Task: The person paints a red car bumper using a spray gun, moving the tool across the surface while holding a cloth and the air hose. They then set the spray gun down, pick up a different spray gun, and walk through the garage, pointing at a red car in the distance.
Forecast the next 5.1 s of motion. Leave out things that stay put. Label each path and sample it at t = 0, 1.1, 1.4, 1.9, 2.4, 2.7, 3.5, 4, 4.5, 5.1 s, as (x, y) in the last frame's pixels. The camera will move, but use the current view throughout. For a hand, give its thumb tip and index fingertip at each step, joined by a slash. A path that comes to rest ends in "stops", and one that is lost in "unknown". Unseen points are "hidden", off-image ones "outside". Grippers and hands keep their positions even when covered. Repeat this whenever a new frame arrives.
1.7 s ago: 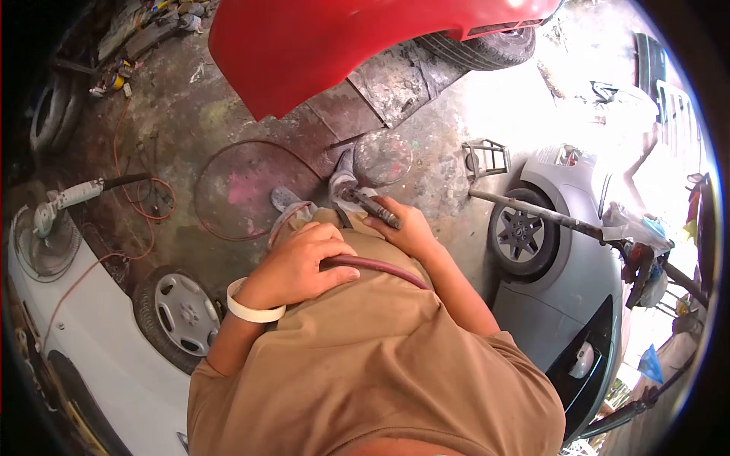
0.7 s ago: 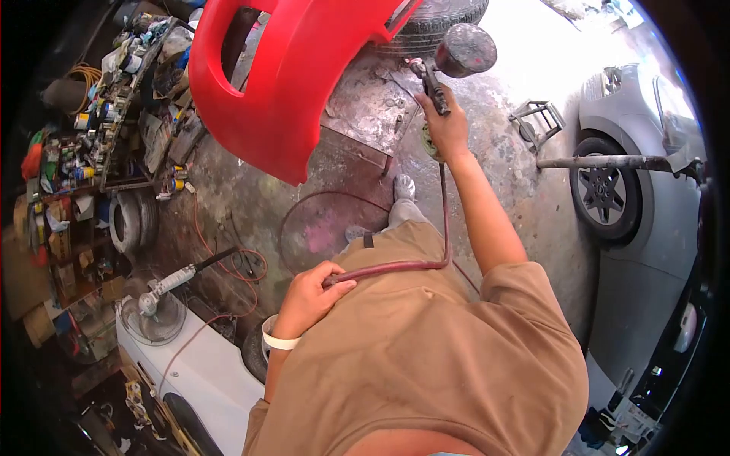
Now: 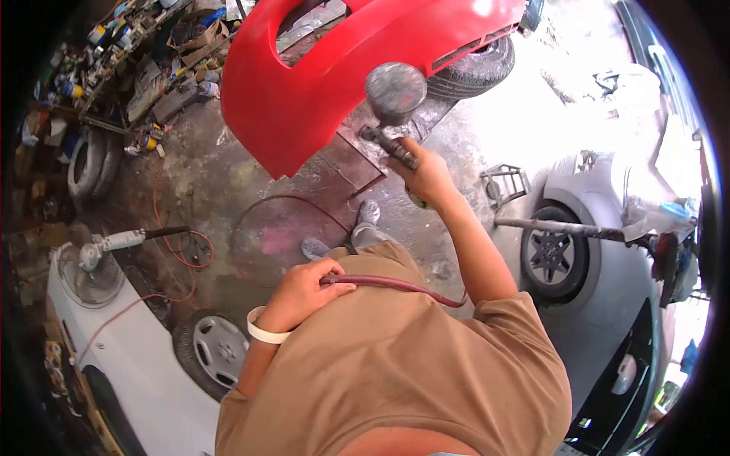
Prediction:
metal spray gun with paint cup: (390, 114) (361, 85) (464, 28) (390, 34) (381, 7) outside outside (267, 75) (311, 203) (376, 179)
red air hose: (382, 282) (363, 285) (365, 282) (360, 290) (368, 281) (370, 261) (346, 287) (314, 311) (311, 306) (297, 295)
light green cloth: (416, 196) (403, 179) (480, 129) (441, 135) (452, 98) (532, 47) (440, 49) (341, 154) (362, 263) (366, 240)
left hand: (350, 287)/(340, 275) (336, 292)/(322, 279) (337, 290)/(325, 278) (326, 296)/(314, 283) (332, 292)/(322, 282) (333, 279)/(324, 276) (309, 299)/(305, 293) (288, 322)/(282, 312) (297, 315)/(287, 305) (275, 296)/(267, 285)
right hand: (386, 163)/(397, 145) (358, 144)/(372, 123) (449, 71)/(464, 70) (389, 86)/(403, 72) (381, 50)/(382, 39) outside (346, 17)/(355, 9) (274, 123)/(283, 116) (317, 243)/(326, 232) (358, 210)/(367, 192)

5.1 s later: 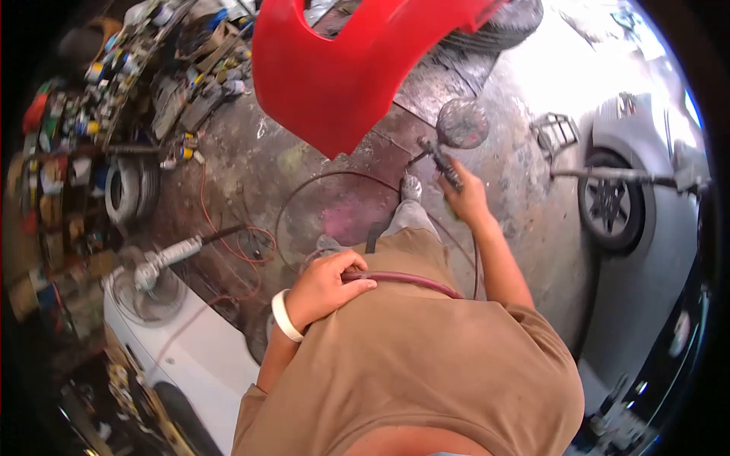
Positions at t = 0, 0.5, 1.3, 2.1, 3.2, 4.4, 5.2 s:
metal spray gun with paint cup: (452, 142) (407, 180) (373, 203) (362, 191) (350, 176) (304, 155) (318, 122)
red air hose: (397, 277) (360, 272) (345, 245) (349, 249) (319, 297) (271, 298) (253, 290)
light green cloth: (452, 207) hidden hidden hidden (339, 230) (302, 220) (315, 207)
left hand: (374, 283)/(362, 272) (335, 275)/(337, 268) (331, 242)/(333, 237) (339, 250)/(336, 249) (298, 295)/(298, 291) (251, 291)/(255, 288) (231, 281)/(235, 276)
right hand: (439, 177)/(444, 157) (406, 193)/(406, 187) (366, 210)/(369, 204) (365, 200)/(363, 193) (334, 203)/(345, 194) (293, 187)/(308, 176) (297, 156)/(328, 150)

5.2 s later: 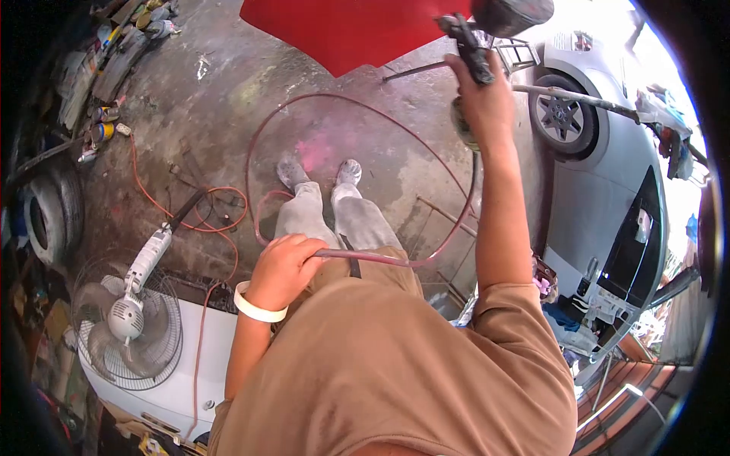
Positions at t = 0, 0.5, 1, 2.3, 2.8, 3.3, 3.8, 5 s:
metal spray gun with paint cup: (485, 28) (534, 8) outside (572, 48) (456, 74) (246, 138) (177, 167) (289, 100)
red air hose: (371, 256) (375, 260) (338, 263) (369, 38) outside (132, 4) (83, 91) (163, 95)
light green cloth: (463, 123) (514, 110) (419, 61) (520, 86) (305, 55) (147, 103) (115, 135) (259, 82)
left hand: (321, 259)/(323, 249) (325, 261)/(330, 248) (288, 276)/(289, 261) outside outside outside (109, 46)/(112, 42) (145, 91)/(157, 85)
right hand: (448, 58)/(471, 58) (498, 32)/(517, 35) outside (544, 38)/(534, 53) (399, 34)/(390, 53) (211, 85)/(217, 104) (149, 118)/(167, 133) (281, 82)/(283, 87)

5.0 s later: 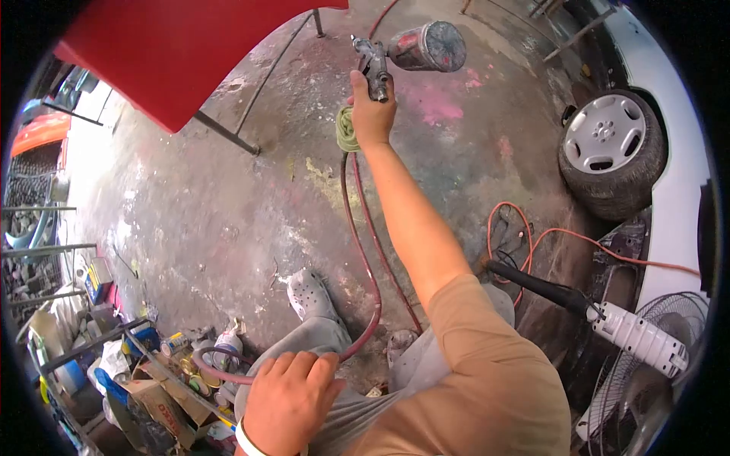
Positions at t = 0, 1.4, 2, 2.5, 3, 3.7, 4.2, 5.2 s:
metal spray gun with paint cup: (394, 57) (428, 30) outside outside outside hidden hidden hidden
red air hose: (359, 340) (384, 342) (457, 433) outside hidden hidden hidden hidden
light green cloth: (347, 128) (409, 110) (552, 70) (543, 8) outside hidden hidden hidden
left hand: (340, 390)/(331, 361) (328, 354)/(330, 334) (379, 429)/(375, 415) outside outside unknown
right hand: (353, 74)/(362, 80) (398, 47)/(401, 53) outside outside outside unknown

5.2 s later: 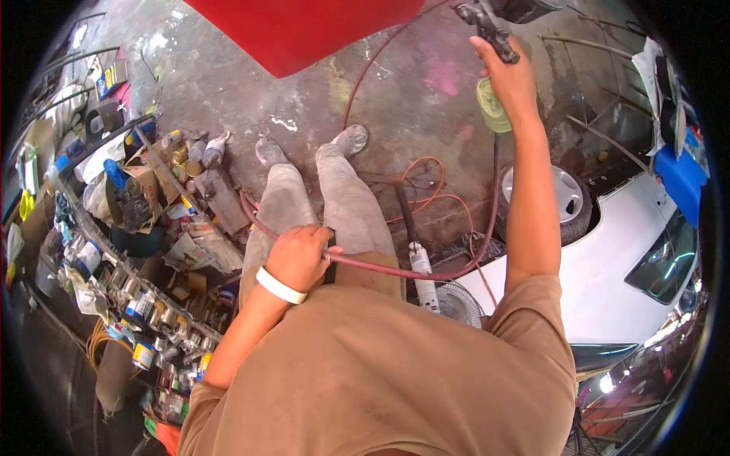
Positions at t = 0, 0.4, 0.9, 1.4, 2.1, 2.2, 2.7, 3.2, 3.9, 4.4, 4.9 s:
metal spray gun with paint cup: (493, 23) (404, 59) outside (421, 8) outside outside outside (418, 109) outside hidden hidden
red air hose: (382, 269) (386, 275) (385, 264) (370, 323) (506, 311) (518, 316) (526, 338) (496, 360) (522, 351) (551, 327) (531, 339)
light green cloth: (493, 105) (443, 152) (512, 83) (444, 155) (560, 84) (564, 83) (526, 213) (519, 172) (505, 119) (575, 56) (572, 122)
left hand: (338, 250)/(326, 240) (347, 251)/(333, 240) (333, 254)/(327, 241) (311, 284)/(294, 280) (432, 282)/(415, 276) (451, 284)/(438, 279) (423, 270)/(476, 247) (436, 310)/(503, 295) (431, 325)/(440, 310) (464, 307)/(462, 288) (457, 312)/(442, 291)
right hand: (472, 40)/(482, 47) (393, 103)/(407, 76) (493, 13)/(503, 17) (395, 79)/(425, 62) (543, 2)/(545, 9) outside/(544, 5) (460, 136)/(454, 62) (429, 265)/(435, 211) (422, 17)/outside outside outside

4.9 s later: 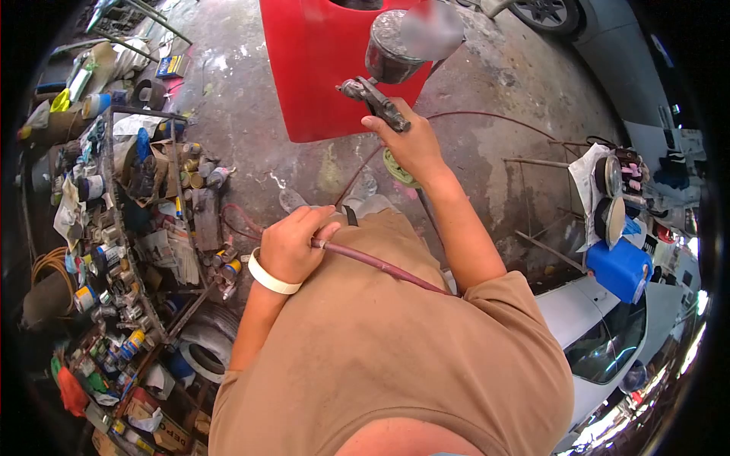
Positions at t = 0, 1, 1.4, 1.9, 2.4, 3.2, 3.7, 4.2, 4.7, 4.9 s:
metal spray gun with paint cup: (382, 80) (395, 45) (495, 47) (401, 15) (410, 86) (296, 123) (310, 178) (250, 80) (239, 91) (273, 16)
red air hose: (376, 263) (380, 262) (386, 262) (371, 265) (319, 243) (159, 225) (161, 240) (142, 277) (115, 153) (101, 117)
light green cloth: (399, 168) (421, 136) (481, 133) (417, 109) (391, 181) (242, 177) (265, 204) (207, 155) (182, 158) (194, 99)
left hand: (335, 227)/(330, 211) (331, 220)/(325, 203) (335, 219)/(331, 205) (318, 219)/(313, 207) (298, 205)/(295, 189) (167, 174)/(171, 167) (162, 208)/(164, 201) (136, 246)/(142, 244) (119, 129)/(124, 117) (115, 88)/(118, 78)
right hand: (364, 120)/(379, 112) (381, 73)/(392, 71) (468, 70)/(473, 71) (378, 37)/(391, 40) (386, 110)/(385, 114) (273, 124)/(277, 128) (292, 171)/(290, 174) (221, 85)/(231, 89) (208, 104)/(224, 103) (231, 32)/(258, 43)

